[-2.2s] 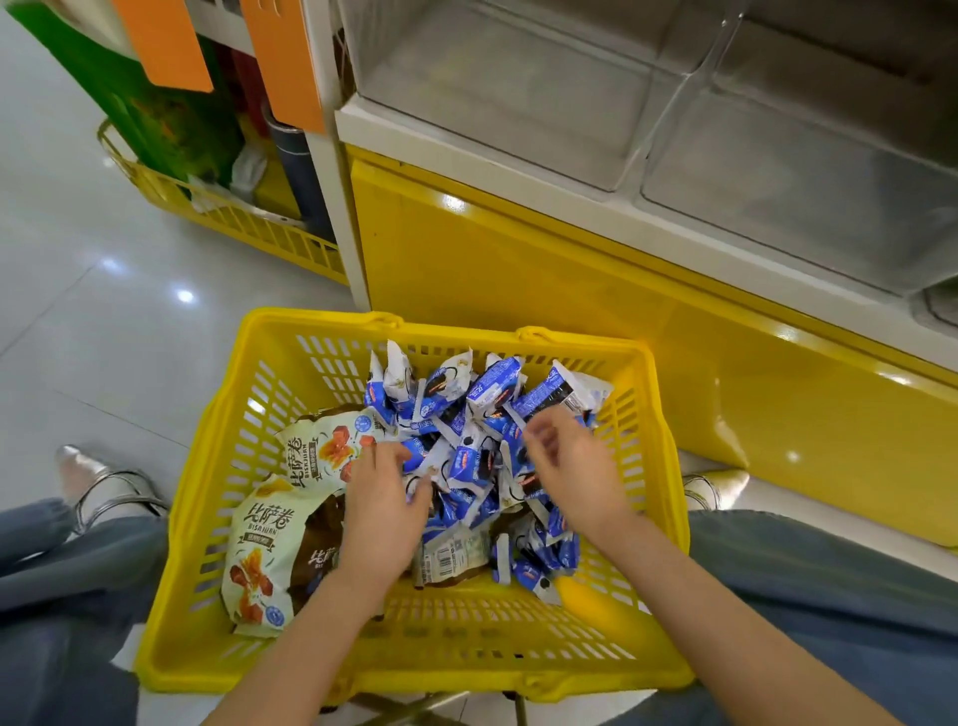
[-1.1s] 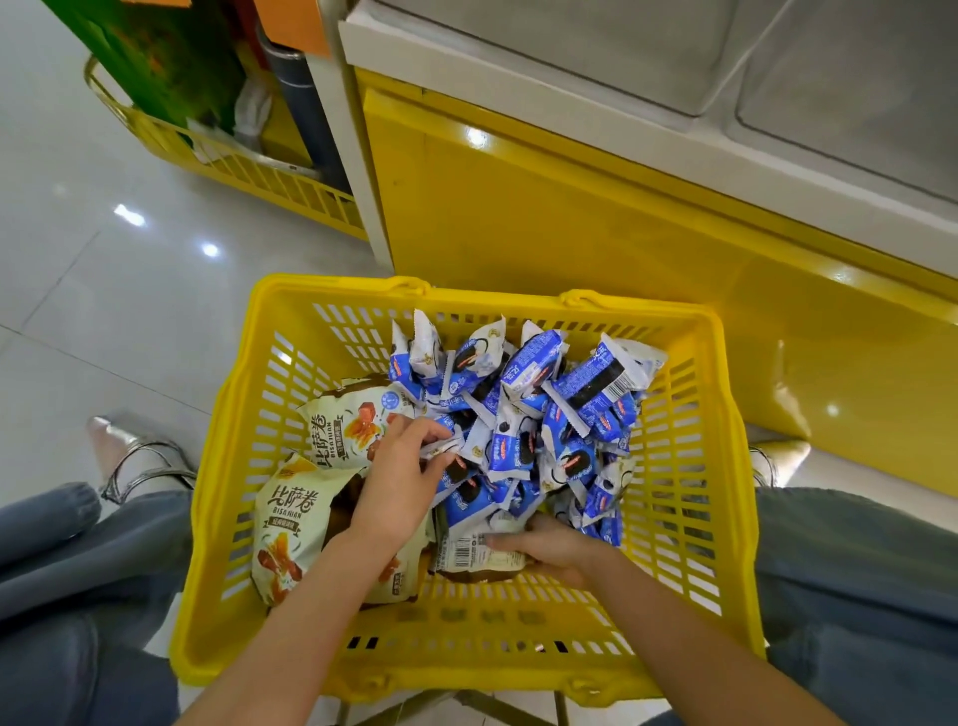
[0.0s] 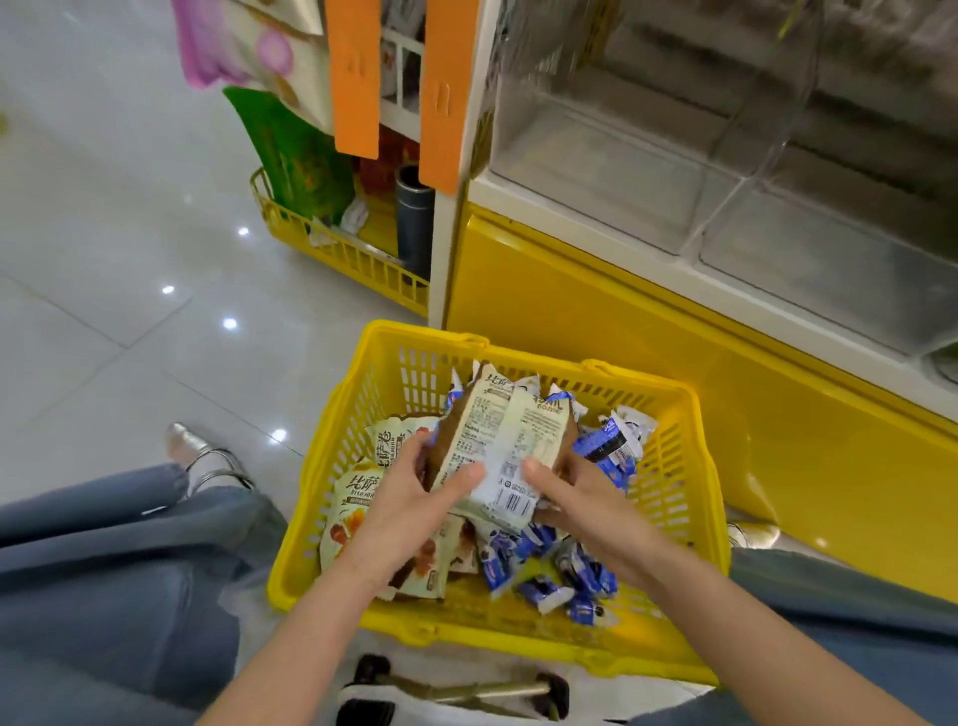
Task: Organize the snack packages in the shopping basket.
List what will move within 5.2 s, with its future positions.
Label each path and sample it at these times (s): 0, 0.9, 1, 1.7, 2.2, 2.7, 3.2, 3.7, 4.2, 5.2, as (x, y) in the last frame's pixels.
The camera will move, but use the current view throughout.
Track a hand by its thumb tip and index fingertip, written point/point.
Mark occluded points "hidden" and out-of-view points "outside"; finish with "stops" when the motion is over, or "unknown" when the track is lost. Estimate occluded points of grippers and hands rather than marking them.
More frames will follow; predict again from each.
cream and brown snack bag: (501, 446) (409, 407) (400, 409) stops
pile of blue and white cookie packets: (561, 524) (561, 524) (561, 524) (544, 485) (537, 494) (542, 502) (540, 502) (542, 501) (550, 504) (545, 497)
left hand: (481, 460)/(460, 434) (363, 404)/(359, 383) (445, 407)/(445, 386) (591, 457)/(551, 410) (552, 589)/(536, 546) (526, 489)/(502, 459) (530, 503)/(518, 478) (535, 545)/(537, 519) (493, 385)/(472, 364) (559, 550)/(565, 540)
right hand: (518, 464)/(511, 443) (500, 410)/(515, 386) (561, 422)/(593, 392) (589, 454)/(611, 439) (565, 584)/(574, 548) (576, 518)/(594, 488) (578, 533)/(596, 538) (591, 569)/(596, 538) (524, 374)/(540, 400) (588, 548)/(586, 524)

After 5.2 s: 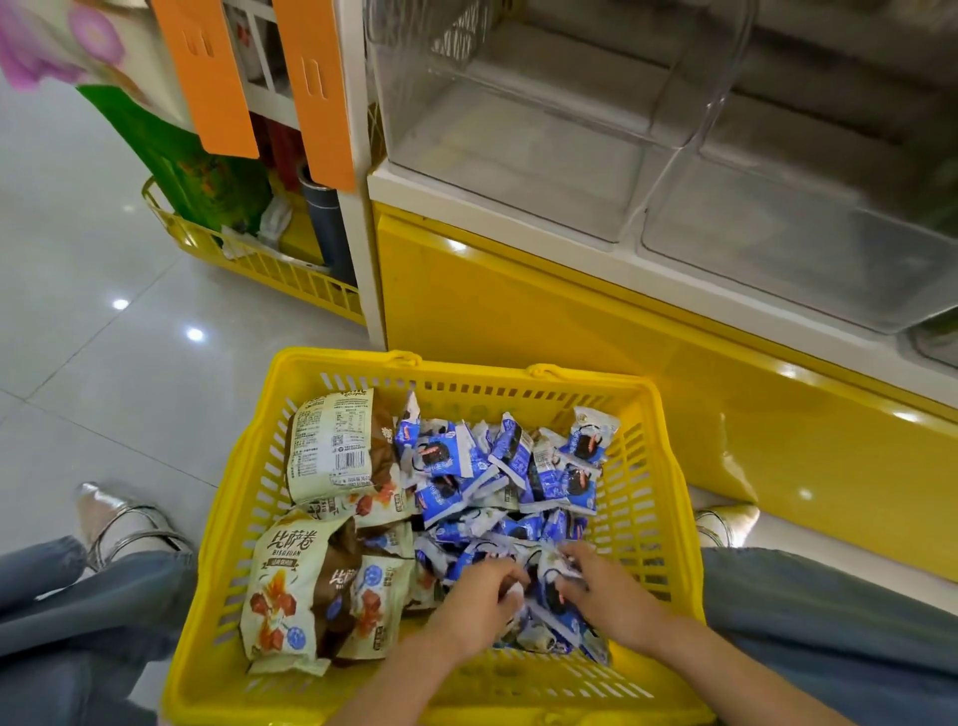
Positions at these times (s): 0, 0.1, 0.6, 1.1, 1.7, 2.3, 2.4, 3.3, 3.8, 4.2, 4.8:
cream and brown snack bag: hidden hidden hidden hidden hidden hidden hidden (439, 453) (344, 437) (324, 419) (322, 421)
pile of blue and white cookie packets: (509, 516) (511, 521) (508, 521) (509, 524) (514, 533) (511, 533) (511, 533) (491, 553) stops
left hand: (522, 584)/(530, 569) (514, 570)/(526, 551) (431, 422)/(420, 395) (452, 435)/(455, 409) (499, 445)/(504, 421) (491, 460)/(487, 447) (488, 462)/(483, 446) (419, 412)/(407, 404) (265, 385)/(274, 377) (242, 474)/(251, 495) (240, 471)/(247, 495)
right hand: (555, 575)/(553, 545) (569, 581)/(565, 546) (491, 436)/(519, 430) (509, 462)/(521, 431) (520, 444)/(516, 424) (509, 453)/(514, 458) (512, 449)/(514, 456) (501, 448)/(509, 467) (339, 426)/(366, 408) (322, 392)/(336, 405) (274, 573)/(327, 508)

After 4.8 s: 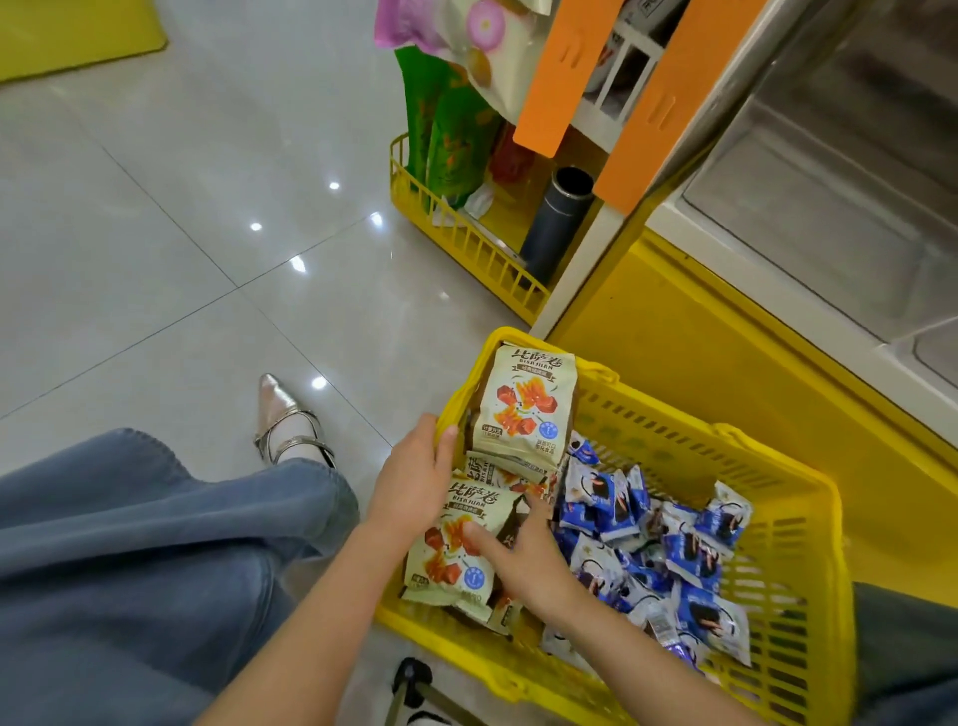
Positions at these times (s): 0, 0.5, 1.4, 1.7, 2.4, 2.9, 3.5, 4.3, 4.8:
cream and brown snack bag: hidden hidden hidden hidden hidden (568, 564) (551, 566) (532, 568) (546, 587)
pile of blue and white cookie packets: (644, 561) (644, 561) (659, 562) (649, 570) (658, 570) (681, 571) (690, 584) (647, 556) (662, 602)
yellow plastic shopping basket: (621, 546) (626, 554) (620, 557) (620, 557) (620, 557) (620, 557) (620, 557) (637, 544) (639, 556)
left hand: (455, 423)/(449, 444) (454, 422)/(447, 443) (581, 544)/(568, 530) (563, 544)/(546, 557) (596, 542)/(562, 533) (664, 566)/(646, 541) (653, 569)/(667, 541) (459, 420)/(458, 424) (457, 419)/(456, 424)
right hand: (460, 523)/(500, 482) (483, 533)/(512, 519) (573, 571)/(587, 537) (651, 562)/(658, 534) (591, 561)/(606, 519) (673, 577)/(669, 568) (654, 591)/(646, 568) (537, 539)/(541, 539) (564, 539)/(569, 549)

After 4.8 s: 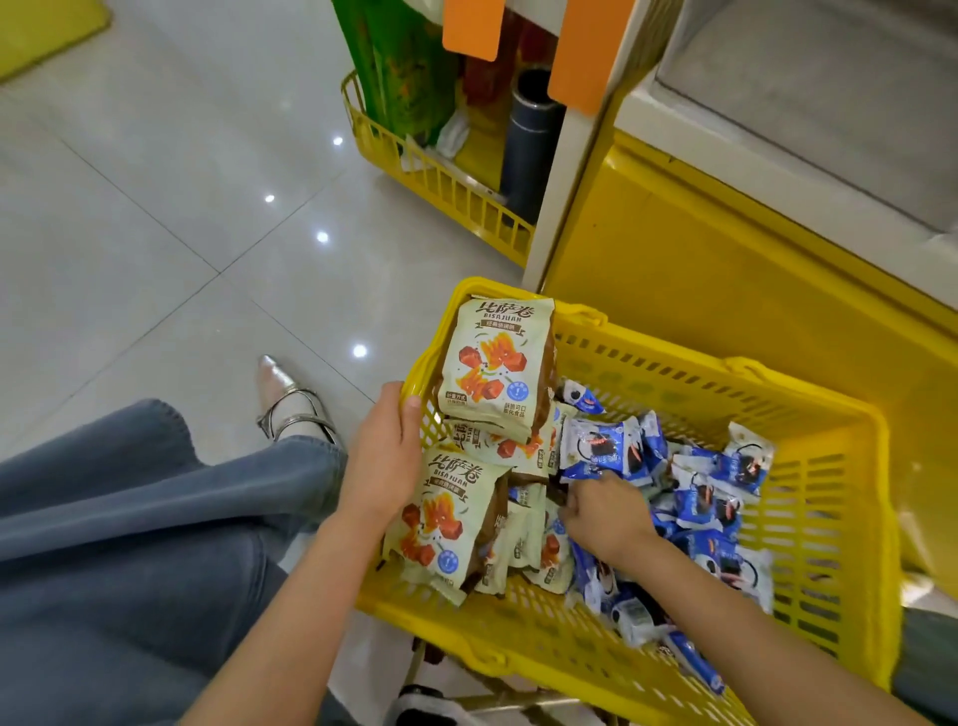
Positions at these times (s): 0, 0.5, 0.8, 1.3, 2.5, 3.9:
cream and brown snack bag: (551, 546) (609, 541) (565, 522) (446, 513) (428, 510) (428, 510)
pile of blue and white cookie packets: (666, 524) (666, 524) (666, 524) (666, 524) (653, 534) (639, 534)
yellow plastic shopping basket: (636, 516) (606, 513) stops
left hand: (419, 390)/(424, 394) (402, 398)/(399, 381) (501, 451)/(490, 432) (377, 451)/(380, 415) (653, 458)/(656, 444) (654, 562)/(644, 528)
right hand: (568, 496)/(576, 505) (641, 498)/(661, 521) (643, 505)/(665, 553) (466, 498)/(503, 467) (707, 456)/(753, 439) (668, 490)/(728, 465)

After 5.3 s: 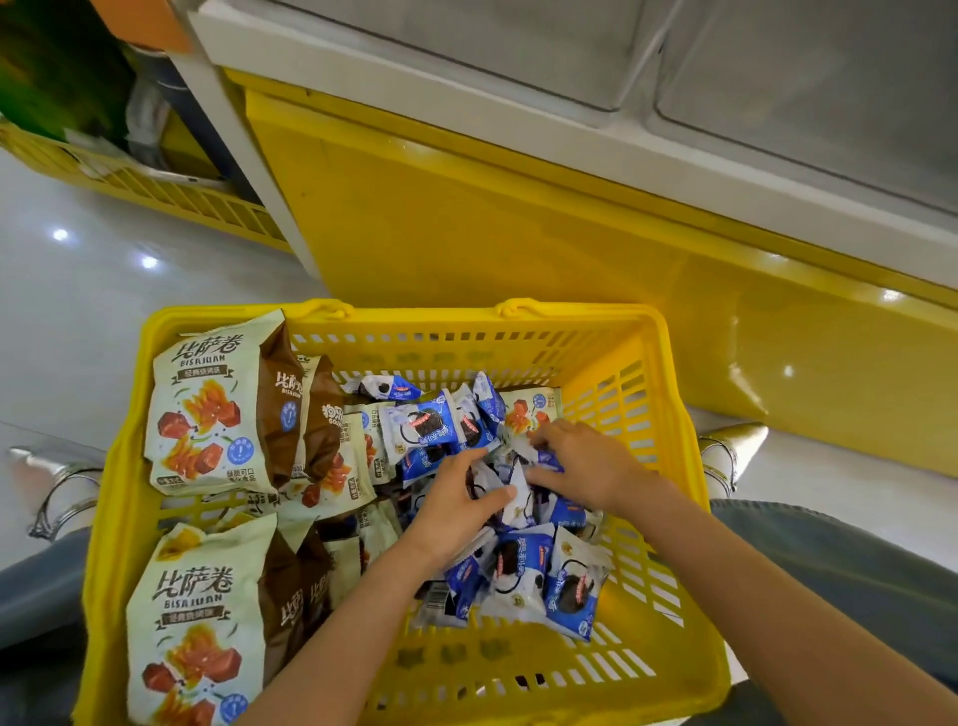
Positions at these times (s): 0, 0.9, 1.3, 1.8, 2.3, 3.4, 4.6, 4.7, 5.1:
cream and brown snack bag: (527, 412) (531, 413) (504, 399) (482, 474) (317, 558) (171, 391) stops
small blue and white cookie packet: (389, 389) (389, 389) (389, 389) (389, 389) (389, 389) (389, 389) (417, 389) (418, 389) (440, 353)
left hand: (514, 480)/(487, 439) (523, 412)/(506, 395) (482, 445)/(481, 423) (527, 507)/(448, 371) (229, 606)/(277, 534) outside (423, 394)/(409, 357) (410, 386)/(409, 357) (434, 355)/(422, 336)
right hand: (520, 463)/(528, 435) (526, 404)/(537, 386) (521, 400)/(526, 388) (501, 468)/(495, 453) (326, 598)/(348, 521) (359, 394)/(397, 366) (475, 475)/(488, 436) (486, 452)/(501, 423) (538, 395)/(554, 363)

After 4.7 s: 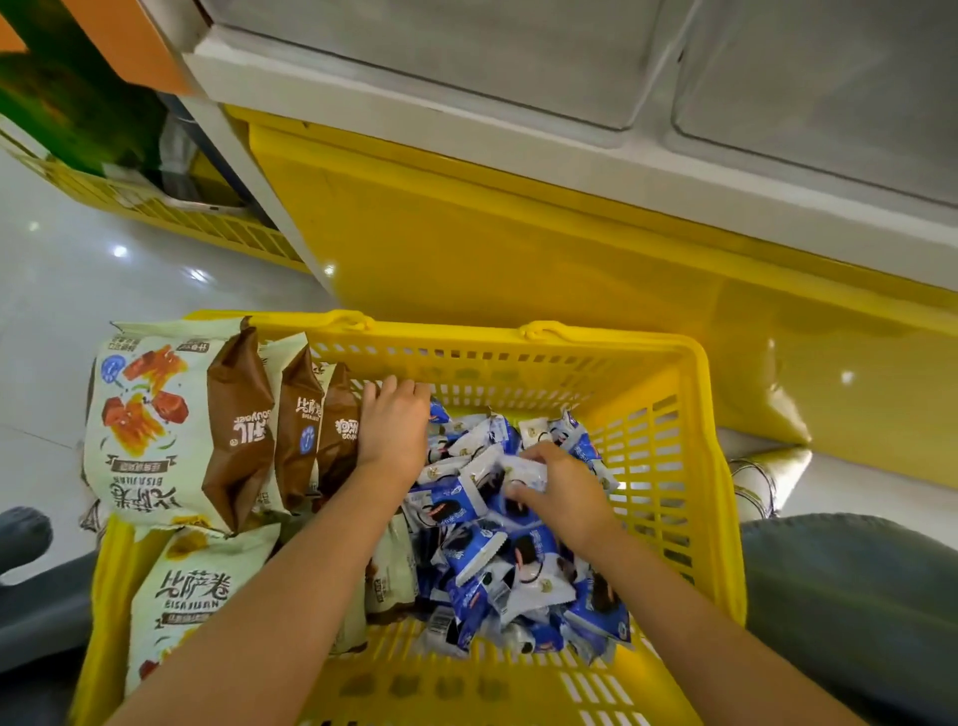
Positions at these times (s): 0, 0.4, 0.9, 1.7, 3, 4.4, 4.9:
small blue and white cookie packet: (436, 413) (454, 381) (390, 376) (423, 429) (489, 427) (419, 500) (400, 504)
pile of blue and white cookie packets: (513, 531) (522, 531) (515, 535) (517, 540) (524, 533) (518, 534) (520, 497)
left hand: (427, 411)/(426, 381) (446, 385)/(436, 363) (358, 375)/(362, 353) (399, 424)/(409, 419) (476, 441)/(473, 411) (419, 500)/(426, 474) (400, 501)/(393, 478)
right hand: (505, 481)/(521, 449) (559, 422)/(577, 387) (448, 512)/(446, 463) (523, 455)/(536, 408) (550, 476)/(559, 429) (519, 433)/(524, 399) (464, 650)/(458, 555)

